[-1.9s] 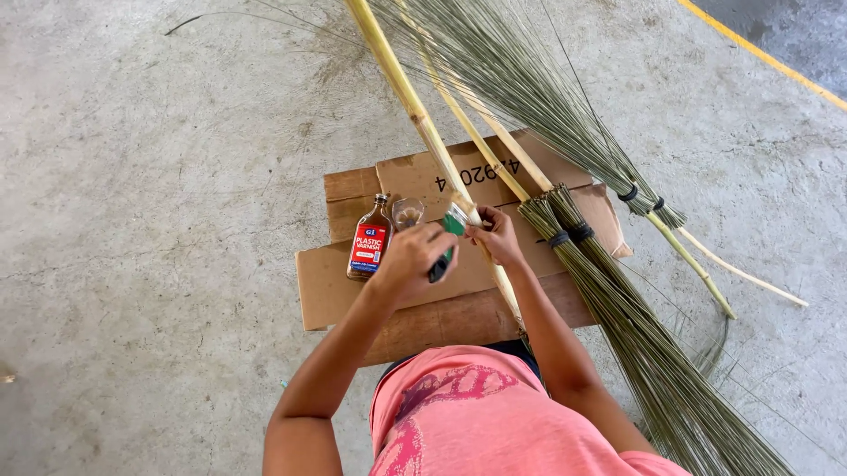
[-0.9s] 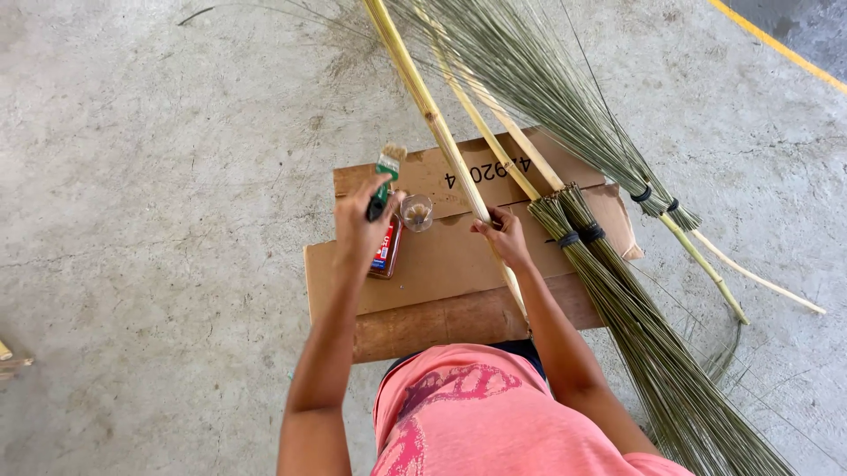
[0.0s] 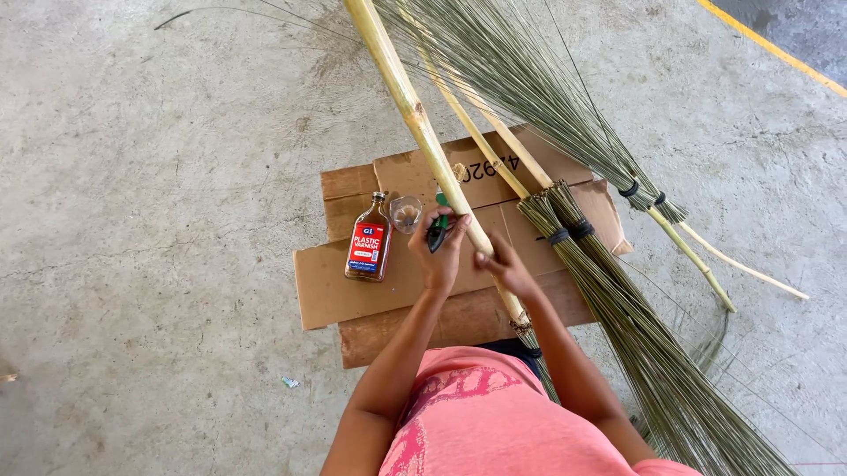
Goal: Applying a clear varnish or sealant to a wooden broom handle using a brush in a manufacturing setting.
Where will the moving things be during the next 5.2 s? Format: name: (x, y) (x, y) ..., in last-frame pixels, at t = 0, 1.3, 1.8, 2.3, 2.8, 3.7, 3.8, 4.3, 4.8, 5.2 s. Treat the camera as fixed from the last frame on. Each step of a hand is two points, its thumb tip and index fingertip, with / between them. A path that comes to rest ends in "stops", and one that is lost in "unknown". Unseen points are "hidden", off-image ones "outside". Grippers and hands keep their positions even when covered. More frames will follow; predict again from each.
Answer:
stick broom with thick wooden handle: (457, 198) (474, 200) (470, 196) (456, 193) (453, 197) (460, 189) (458, 191) stops
green and black paintbrush: (442, 214) (401, 203) (379, 206) (413, 199) (413, 196) (424, 205) (445, 222) (440, 213) (429, 194) (441, 217)
left hand: (466, 217)/(454, 210) (409, 193)/(401, 206) (373, 210)/(374, 206) (423, 218)/(419, 208) (434, 215)/(427, 205) (438, 219)/(432, 212) (451, 229)/(446, 221) (447, 221)/(442, 212) (439, 201)/(433, 193) (446, 221)/(440, 215)
right hand: (477, 250)/(476, 237) (493, 245)/(485, 249) (484, 229)/(478, 236) (465, 224)/(466, 232) (461, 229)/(469, 237) (469, 227)/(470, 229) (467, 230)/(470, 232) (467, 233)/(471, 229) (476, 226)/(468, 227) (463, 240)/(468, 233)

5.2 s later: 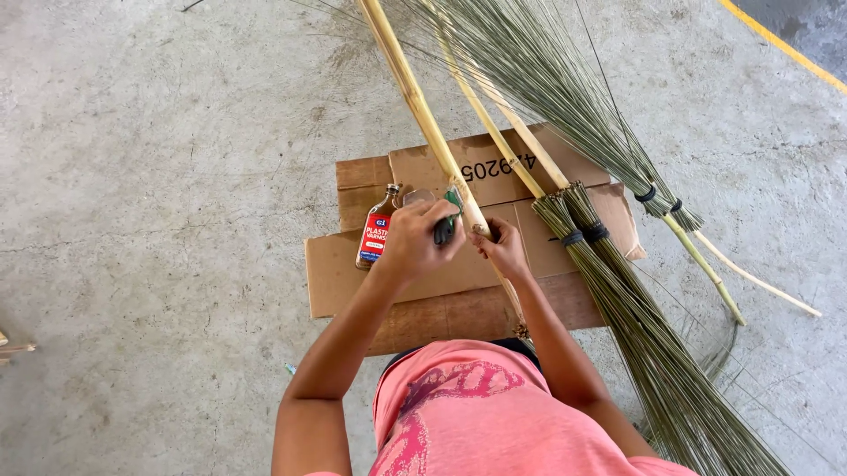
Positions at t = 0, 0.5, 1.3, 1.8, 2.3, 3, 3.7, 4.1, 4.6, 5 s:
stick broom with thick wooden handle: (462, 188) (465, 188) (463, 182) (467, 183) (474, 183) (475, 188) (477, 187) (478, 184) (472, 187) (481, 185)
green and black paintbrush: (450, 209) (449, 215) (456, 207) (446, 189) (444, 191) (464, 230) (433, 195) (432, 186) (406, 173) (442, 191)
left hand: (455, 214)/(449, 207) (462, 225)/(454, 214) (468, 210)/(457, 202) (464, 201)/(456, 191) (460, 212)/(455, 199) (457, 241)/(458, 224) (440, 224)/(446, 210) (441, 216)/(443, 201) (424, 194)/(418, 183) (453, 215)/(449, 203)
right hand: (470, 234)/(475, 227) (472, 230)/(477, 221) (475, 222)/(474, 219) (477, 224)/(475, 218) (482, 217)/(481, 213) (478, 228)/(477, 215) (476, 215)/(483, 200) (477, 219)/(481, 209) (486, 236)/(477, 217) (483, 230)/(486, 206)

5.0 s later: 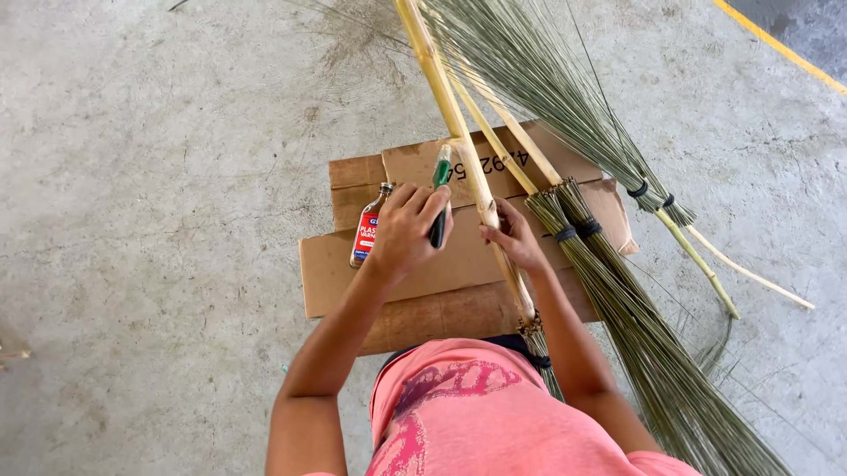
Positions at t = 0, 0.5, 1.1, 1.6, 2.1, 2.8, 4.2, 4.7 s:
green and black paintbrush: (441, 188) (434, 194) (469, 218) (455, 196) (447, 192) (408, 200) (410, 195) (432, 206)
left hand: (451, 212)/(447, 200) (448, 210)/(444, 201) (475, 223)/(469, 215) (462, 209)/(458, 203) (454, 208)/(448, 200) (408, 192)/(402, 195) (416, 196)/(409, 191) (426, 211)/(426, 201)

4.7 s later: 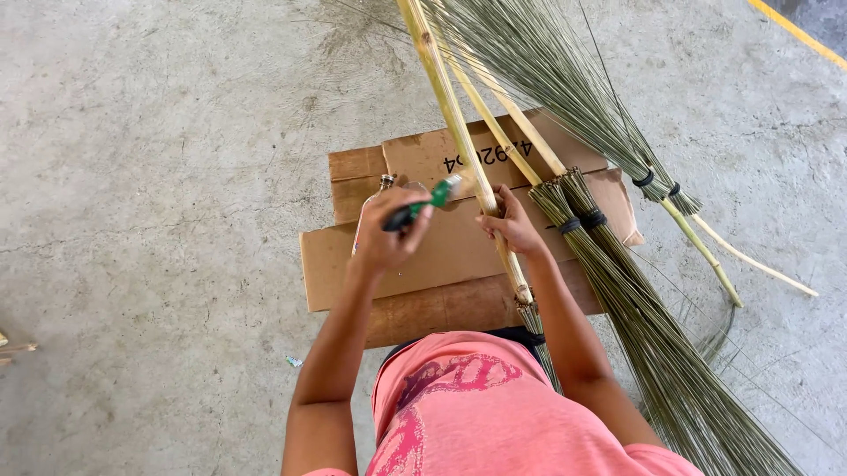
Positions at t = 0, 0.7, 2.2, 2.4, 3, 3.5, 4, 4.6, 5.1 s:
stick broom with thick wooden handle: (478, 177) (475, 173) (479, 178) (480, 178) (473, 177) (483, 177) (475, 179) (459, 177) (465, 176)
green and black paintbrush: (431, 201) (440, 184) (408, 162) (437, 200) (416, 148) (398, 180) (442, 191) (446, 214) (435, 189)
left hand: (426, 207)/(425, 197) (449, 198)/(445, 194) (425, 188)/(422, 184) (432, 204)/(429, 201) (431, 164)/(422, 161) (404, 179)/(397, 177) (449, 193)/(440, 194) (452, 212)/(443, 213) (445, 197)/(436, 198)
right hand: (479, 215)/(483, 195) (483, 207)/(481, 191) (496, 195)/(482, 200) (496, 196)/(482, 201) (491, 200)/(477, 204) (486, 213)/(491, 188) (475, 216)/(483, 191) (470, 214)/(470, 216) (471, 214)/(469, 189)

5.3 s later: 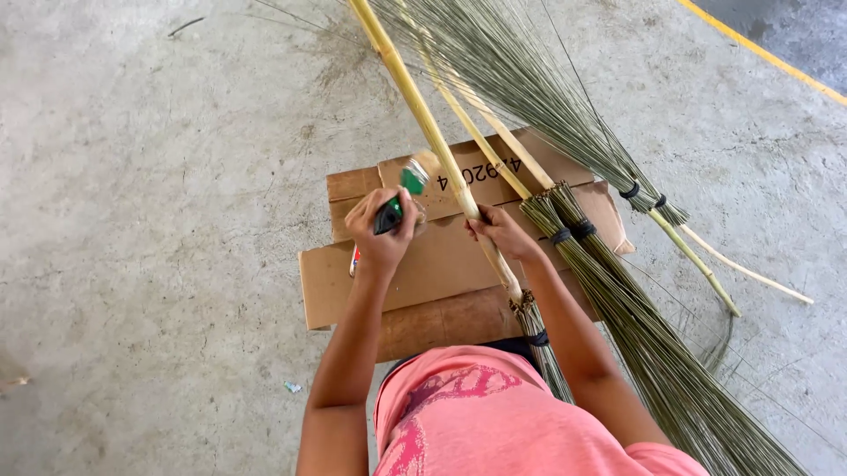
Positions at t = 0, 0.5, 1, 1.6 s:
green and black paintbrush: (404, 193) (429, 202) (441, 200) (423, 185)
left hand: (412, 190)/(407, 196) (427, 201)/(421, 203) (454, 197)/(442, 196) (441, 186)/(430, 187)
right hand: (469, 218)/(463, 215) (475, 214)/(468, 198) (464, 230)/(466, 216) (459, 227)/(466, 204)

